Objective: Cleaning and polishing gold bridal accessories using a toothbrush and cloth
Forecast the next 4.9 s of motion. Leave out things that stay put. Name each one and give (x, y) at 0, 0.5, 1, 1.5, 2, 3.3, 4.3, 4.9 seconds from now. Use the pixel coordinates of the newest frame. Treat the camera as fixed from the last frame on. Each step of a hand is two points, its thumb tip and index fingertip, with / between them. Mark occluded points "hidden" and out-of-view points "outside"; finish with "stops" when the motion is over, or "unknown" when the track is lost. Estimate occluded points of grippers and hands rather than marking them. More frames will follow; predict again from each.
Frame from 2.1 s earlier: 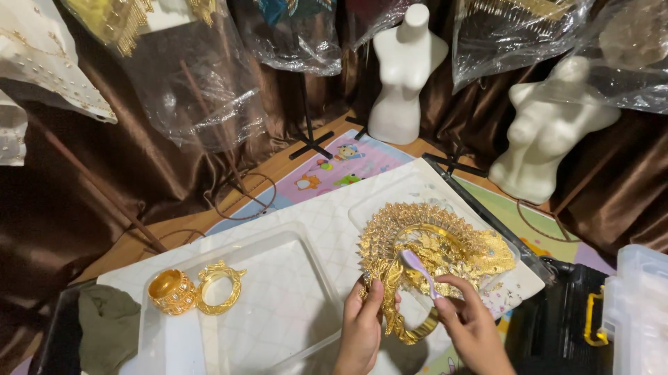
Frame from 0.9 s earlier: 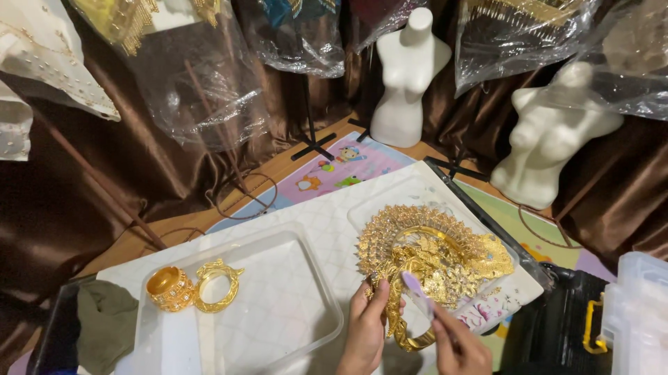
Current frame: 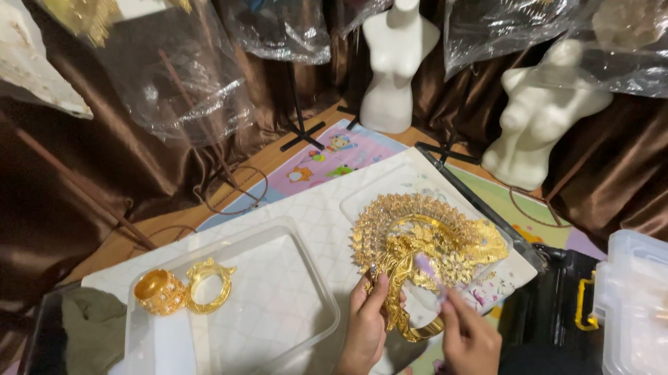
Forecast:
purple and white toothbrush: (438, 285) (458, 264) (469, 262) (469, 259) (445, 261) (438, 271) (449, 249) (441, 303)
curved ornate gold band: (396, 299) (392, 297) (402, 300) (389, 306) (391, 313) (388, 307) (387, 299) (393, 301)
left hand: (384, 278)/(392, 275) (382, 282)/(392, 281) (399, 307)/(409, 303) (384, 303)/(387, 311) (372, 286)/(386, 310) (373, 277)/(385, 300) (366, 274)/(386, 300) (369, 276)/(396, 292)
right hand: (445, 308)/(448, 293) (449, 291)/(438, 272) (449, 275)/(426, 279) (487, 262)/(455, 277) (464, 234)/(466, 246) (449, 249)/(456, 267) (467, 239)/(464, 248) (463, 290)/(457, 319)

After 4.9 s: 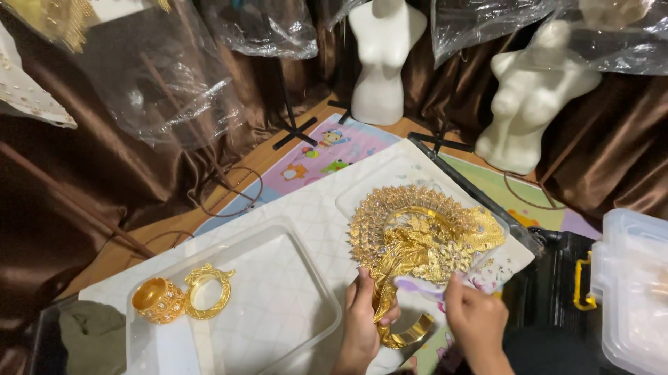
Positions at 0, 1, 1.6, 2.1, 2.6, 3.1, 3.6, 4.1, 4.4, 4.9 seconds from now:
purple and white toothbrush: (434, 293) (434, 280) (441, 274) (420, 287) (415, 282) (419, 246) (403, 243) (394, 244) (395, 239) (418, 224)
curved ornate gold band: (386, 294) (381, 290) (377, 288) (375, 290) (374, 287) (369, 277) (368, 280) (355, 271) (355, 270) (357, 265)
left hand: (362, 270)/(389, 285) (358, 271)/(384, 289) (349, 274)/(376, 291) (350, 271)/(373, 290) (351, 261)/(378, 275) (348, 249)/(370, 268) (350, 245)/(371, 269) (338, 235)/(356, 262) stops
right hand: (455, 279)/(451, 308) (447, 275)/(439, 309) (455, 278)/(436, 302) (428, 302)/(428, 298) (423, 290)/(424, 286) (428, 251)/(432, 245) (415, 233)/(432, 245) (403, 235)/(420, 249) (404, 230)/(422, 246) (425, 210)/(435, 227)

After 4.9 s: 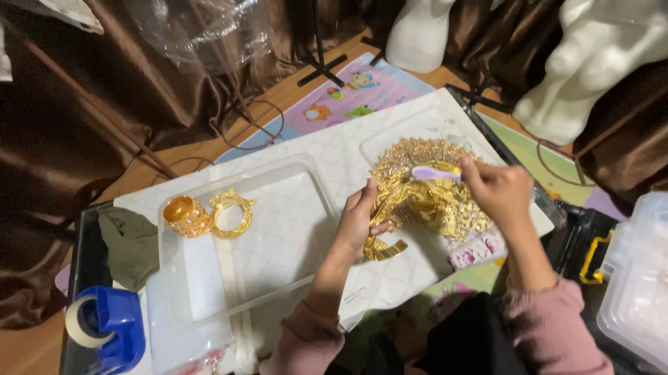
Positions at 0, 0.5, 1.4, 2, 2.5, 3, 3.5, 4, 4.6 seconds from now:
purple and white toothbrush: (451, 176) (429, 195) (426, 196) (437, 180) (411, 179) (407, 181) (411, 157) (393, 159) (392, 168)
curved ornate gold band: (385, 207) (381, 208) (379, 208) (378, 214) (375, 211) (367, 207) (359, 189) (349, 185) (351, 192)
left hand: (371, 176)/(382, 201) (366, 177)/(381, 197) (359, 180)/(376, 202) (366, 179)/(379, 205) (361, 178)/(383, 199) (355, 169)/(372, 197) (344, 156)/(358, 184) (337, 149)/(350, 178) (345, 157)/(352, 184)
right hand: (461, 162)/(467, 181) (453, 180)/(450, 216) (444, 187)/(441, 224) (449, 160)/(456, 191) (423, 155)/(437, 179) (419, 158)/(440, 189) (422, 145)/(425, 175) (406, 143)/(413, 168) (405, 148)/(416, 166)

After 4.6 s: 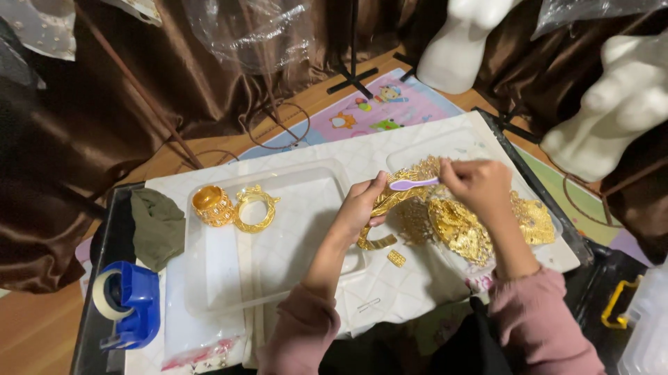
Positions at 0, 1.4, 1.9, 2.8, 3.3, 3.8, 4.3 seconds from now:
purple and white toothbrush: (426, 182) (405, 232) (403, 234) (436, 194) (460, 178) (425, 189) (442, 171)
curved ornate gold band: (386, 202) (383, 204) (385, 201) (395, 220) (394, 201) (397, 193) (395, 192)
left hand: (385, 167)/(388, 194) (365, 177)/(387, 191) (361, 174)/(389, 197) (397, 218)/(403, 217) (374, 197)/(388, 198) (379, 193)/(393, 190) (377, 188)/(392, 188)
right hand: (442, 164)/(450, 183) (421, 219)/(426, 256) (417, 225)/(422, 259) (421, 191)/(417, 212) (465, 166)/(470, 193) (438, 161)/(453, 177) (458, 152)/(473, 171)

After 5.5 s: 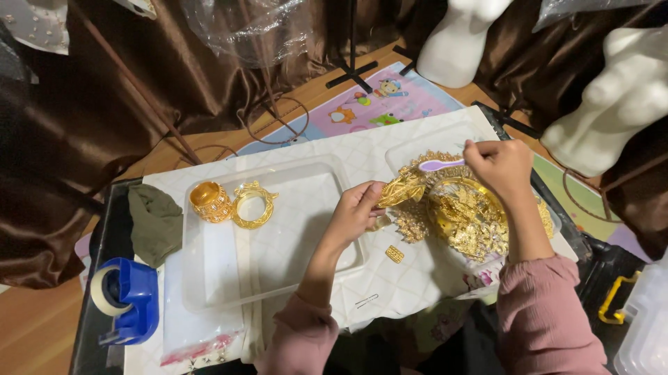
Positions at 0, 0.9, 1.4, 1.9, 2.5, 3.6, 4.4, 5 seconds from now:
purple and white toothbrush: (452, 164) (441, 168) (432, 169) (424, 176) (437, 171) (421, 192) (413, 171) (400, 182)
curved ornate gold band: (399, 192) (400, 202) (397, 199) (400, 198) (401, 199) (392, 203) (383, 202) (372, 205)
left hand: (375, 184)/(391, 190) (384, 193)/(395, 202) (377, 187)/(392, 199) (380, 183)/(395, 195) (382, 184)/(395, 200) (371, 177)/(405, 194) (361, 176)/(396, 190) (355, 175)/(390, 193)
right hand: (466, 144)/(476, 170) (454, 145)/(461, 152) (452, 137)/(478, 156) (440, 144)/(457, 153) (455, 146)/(467, 154) (432, 156)/(448, 171) (418, 137)/(448, 137) (412, 154)/(437, 158)

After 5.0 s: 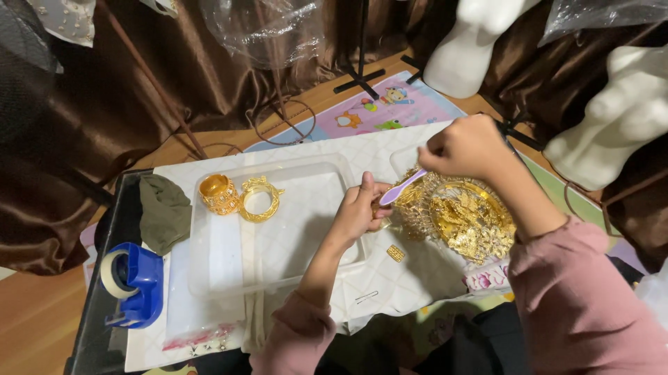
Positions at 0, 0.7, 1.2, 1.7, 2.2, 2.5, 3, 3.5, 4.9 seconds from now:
purple and white toothbrush: (409, 181) (416, 179) (435, 178) (399, 230) (427, 238) (421, 230) (423, 237) (450, 229) (439, 237)
curved ornate gold band: (381, 201) (384, 203) (387, 194) (387, 197) (382, 199) (383, 200) (366, 199) (355, 200) (405, 203)
left hand: (366, 171)/(399, 191) (366, 173)/(399, 191) (368, 184)/(381, 199) (367, 200)/(380, 209) (362, 198)/(384, 194) (364, 200)/(387, 195) (351, 203)/(372, 186) (336, 209)/(361, 192) (358, 206)/(345, 179)
right hand: (423, 153)/(447, 159) (428, 149)/(447, 160) (448, 161)/(453, 193) (421, 215)/(412, 255) (441, 227)/(437, 261) (441, 226)/(435, 250) (441, 238)/(431, 261) (449, 228)/(437, 251) (459, 201)/(462, 204)

